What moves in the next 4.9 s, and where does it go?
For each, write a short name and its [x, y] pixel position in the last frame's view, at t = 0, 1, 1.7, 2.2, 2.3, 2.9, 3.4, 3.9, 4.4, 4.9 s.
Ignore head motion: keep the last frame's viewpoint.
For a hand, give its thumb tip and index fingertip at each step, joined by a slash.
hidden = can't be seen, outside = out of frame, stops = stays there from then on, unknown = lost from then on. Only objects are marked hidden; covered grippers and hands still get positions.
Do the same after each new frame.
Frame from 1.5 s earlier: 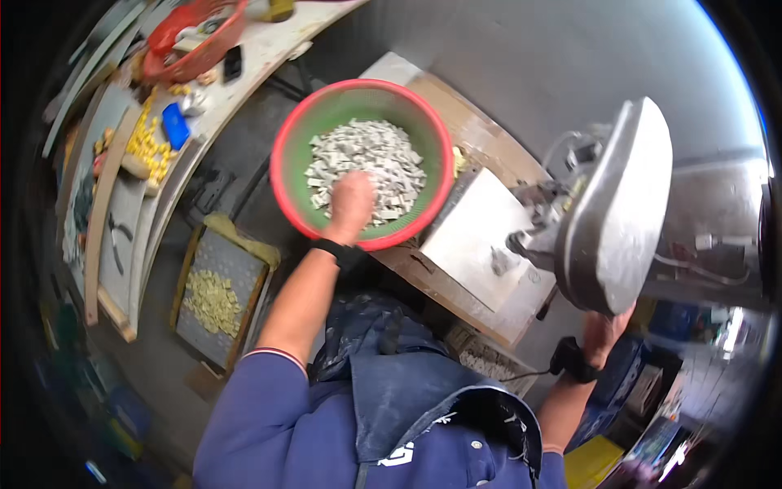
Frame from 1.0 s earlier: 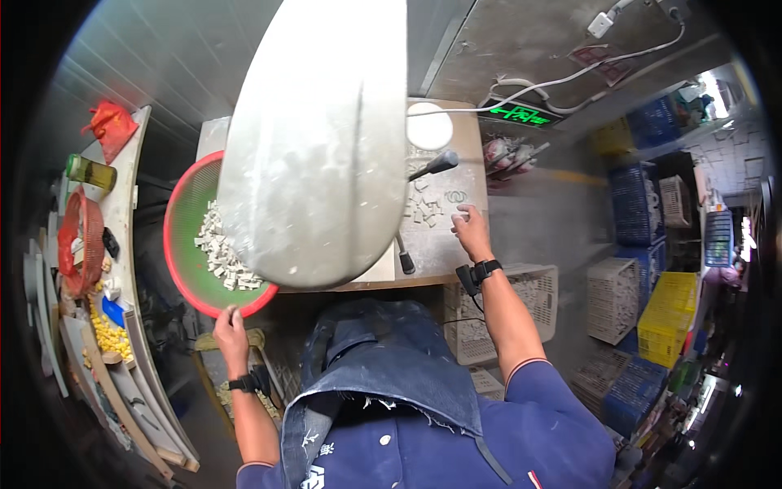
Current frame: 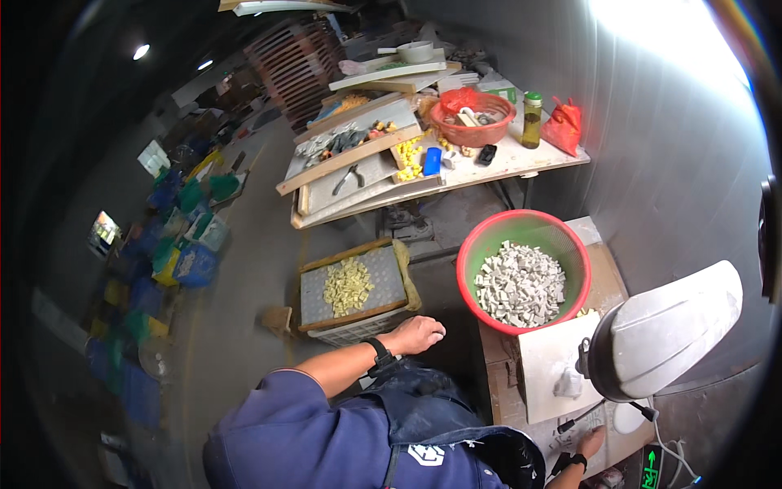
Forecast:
drill press feed handle: [574, 422] [574, 422] [574, 422] [574, 422] [574, 422] [574, 414] [574, 427] [574, 423] [573, 406] [575, 405]
small white flat piece: hidden [517, 393] [529, 374] [559, 364] [560, 366] hidden hidden hidden hidden hidden
small white flat piece: hidden [516, 409] [523, 404] [560, 462] hidden hidden hidden hidden hidden hidden
left hand: [440, 336]/[441, 334] [507, 401]/[527, 397] [525, 375]/[535, 370] [555, 362]/[562, 357] [556, 364]/[563, 359] [565, 366]/[570, 364] stops
right hand: [590, 432]/[595, 429] [512, 410]/[522, 408] [519, 408]/[526, 406] [562, 468]/[566, 465] [582, 465]/[583, 462] [634, 440]/[655, 435] [643, 459]/[658, 447] [641, 452]/[658, 442] [619, 449]/[634, 430] [630, 447]/[644, 444]

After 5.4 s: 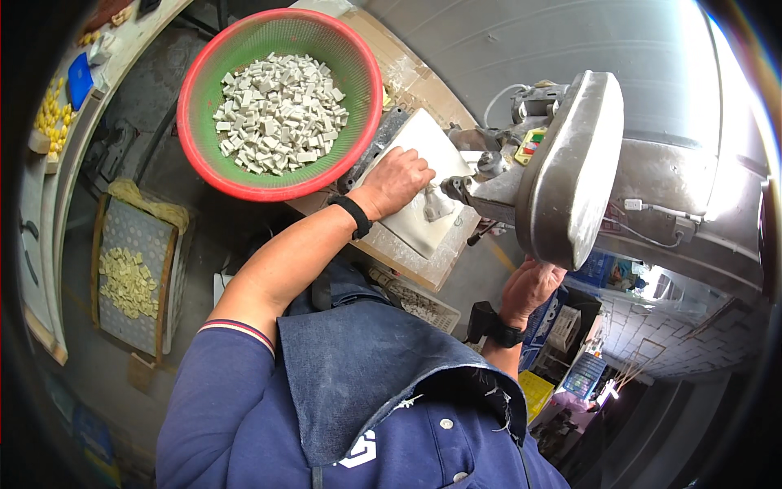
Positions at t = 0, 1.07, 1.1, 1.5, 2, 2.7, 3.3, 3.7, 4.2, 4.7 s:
drill press feed handle: [483, 232] [484, 225] [483, 225] [482, 223] [483, 222] [485, 219] [487, 221] [484, 228] [492, 255] [493, 248]
left hand: [419, 180]/[427, 178] [418, 178]/[426, 177] [418, 178]/[426, 177] [418, 179]/[426, 176] [418, 178]/[426, 177] [419, 178]/[426, 177] [419, 177]/[426, 176] [421, 178]/[427, 176] [418, 179]/[423, 176] [377, 174]/[380, 162]
right hand: [558, 254]/[555, 239] [538, 263]/[535, 254] [538, 263]/[535, 254] [534, 264]/[533, 254] [530, 264]/[529, 255] [522, 267]/[522, 255] [512, 269]/[517, 253] [537, 265]/[537, 248] [568, 227]/[571, 210] [524, 244]/[517, 234]

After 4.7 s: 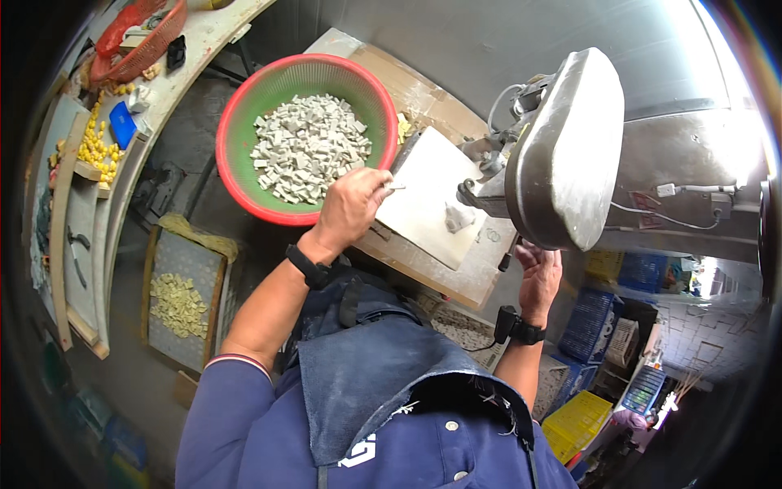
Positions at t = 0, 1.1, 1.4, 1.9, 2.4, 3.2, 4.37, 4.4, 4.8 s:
small white flat piece: [396, 187] [281, 191] hidden hidden hidden hidden hidden hidden hidden
small white flat piece: hidden [464, 254] [463, 241] [465, 243] [467, 245] [446, 270] [460, 241] stops
small white flat piece: hidden hidden hidden hidden hidden [442, 267] [409, 221] [409, 221] [399, 201]
left hand: [387, 190]/[388, 178] [288, 199]/[286, 188] [268, 250]/[264, 242] [296, 283]/[291, 275] [344, 291]/[339, 281] [434, 282]/[442, 262] [402, 226]/[405, 216] [402, 225]/[405, 216] [390, 206]/[394, 195]
right hand: [549, 244]/[541, 236] [464, 253]/[465, 249] [458, 244]/[466, 238] [455, 233]/[460, 230] [469, 244]/[471, 243] [444, 277]/[440, 263] [451, 243]/[462, 234] stops

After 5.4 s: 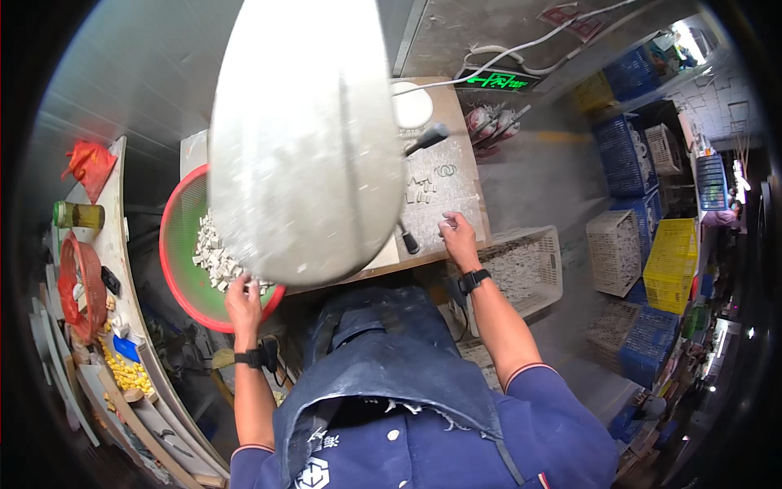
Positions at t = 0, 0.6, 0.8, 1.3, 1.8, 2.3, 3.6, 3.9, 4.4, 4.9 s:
small white flat piece: [447, 221] [422, 201] [437, 215] [409, 299] [377, 305] [376, 302] [431, 221] [445, 260] [388, 301] [373, 296]
small white flat piece: hidden hidden hidden [401, 290] [361, 295] [365, 298] hidden hidden hidden hidden
small white flat piece: hidden hidden hidden hidden hidden hidden hidden [447, 253] [377, 302] [362, 300]
left hand: [253, 288]/[248, 277] [293, 326]/[289, 321] [309, 313]/[306, 306] [384, 311]/[390, 282] [361, 304]/[362, 291] [351, 303]/[347, 291] [300, 318]/[298, 310] [329, 311]/[328, 299] [378, 313]/[376, 294] [356, 307]/[355, 293]
right hand: [440, 224]/[443, 214] [427, 209]/[430, 200] [437, 219]/[437, 218] [412, 306]/[411, 296] [380, 311]/[373, 299] [381, 304]/[375, 296] [431, 223]/[430, 222] [445, 268]/[444, 262] [396, 309]/[391, 298] [383, 308]/[381, 293]

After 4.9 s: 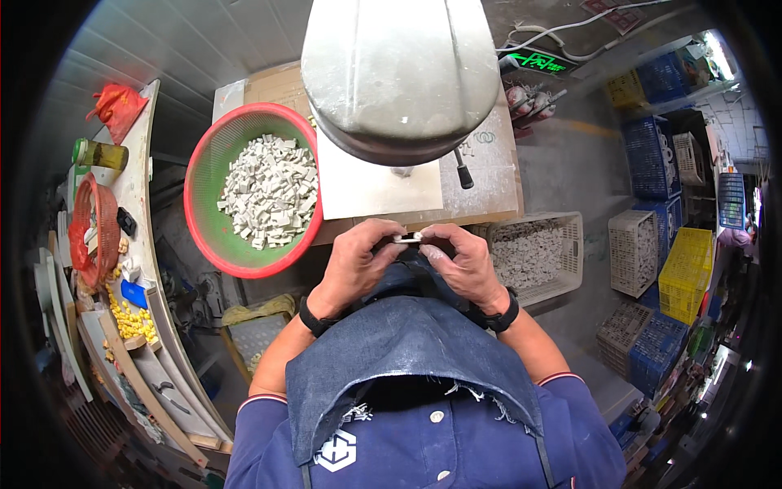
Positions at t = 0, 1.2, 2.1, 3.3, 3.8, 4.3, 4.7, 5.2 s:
small white flat piece: [417, 236] hidden [468, 239] [436, 227] [422, 235] [420, 229] [436, 190] hidden
small white flat piece: hidden hidden [473, 229] [422, 234] [413, 238] [405, 235] [375, 192] [372, 163]
left hand: [397, 247]/[398, 231] [310, 287]/[307, 282] [416, 259]/[420, 246] [414, 239]/[418, 229] [412, 247]/[413, 227] [406, 243]/[408, 226] [369, 202]/[365, 193] [366, 169]/[362, 160]
right hand: [426, 250]/[426, 233] [430, 156]/[440, 152] [470, 245]/[470, 231] [437, 241]/[440, 235] [429, 226]/[416, 224] [432, 223]/[413, 223] [421, 199]/[431, 176] [414, 178]/[415, 149]

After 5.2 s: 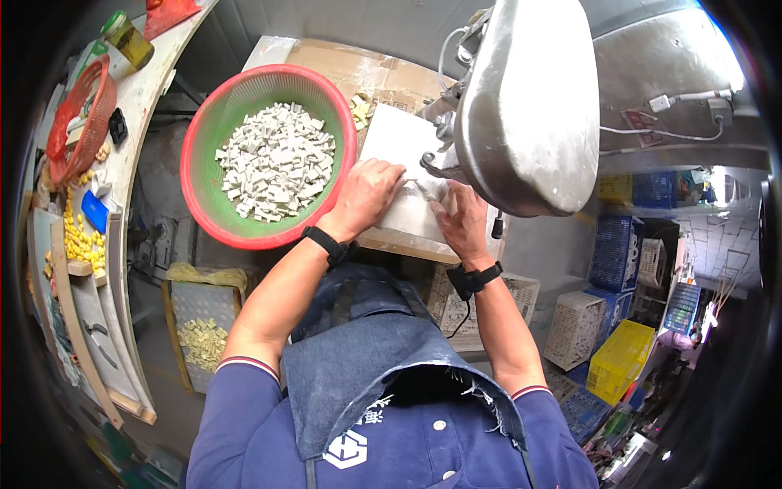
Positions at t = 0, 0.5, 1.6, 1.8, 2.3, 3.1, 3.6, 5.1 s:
drill press feed handle: [499, 221] [499, 221] [499, 221] [499, 221] [488, 218] [470, 218] [475, 216] [460, 212]
left hand: [400, 183]/[400, 173] [412, 179]/[410, 170] [411, 169]/[412, 169] stops
right hand: [435, 208]/[449, 183] [445, 207]/[454, 181] [471, 235]/[478, 218] [499, 249]/[500, 239] [590, 176]/[595, 149] [567, 186]/[569, 167] [581, 182]/[585, 162] [582, 189]/[577, 172]

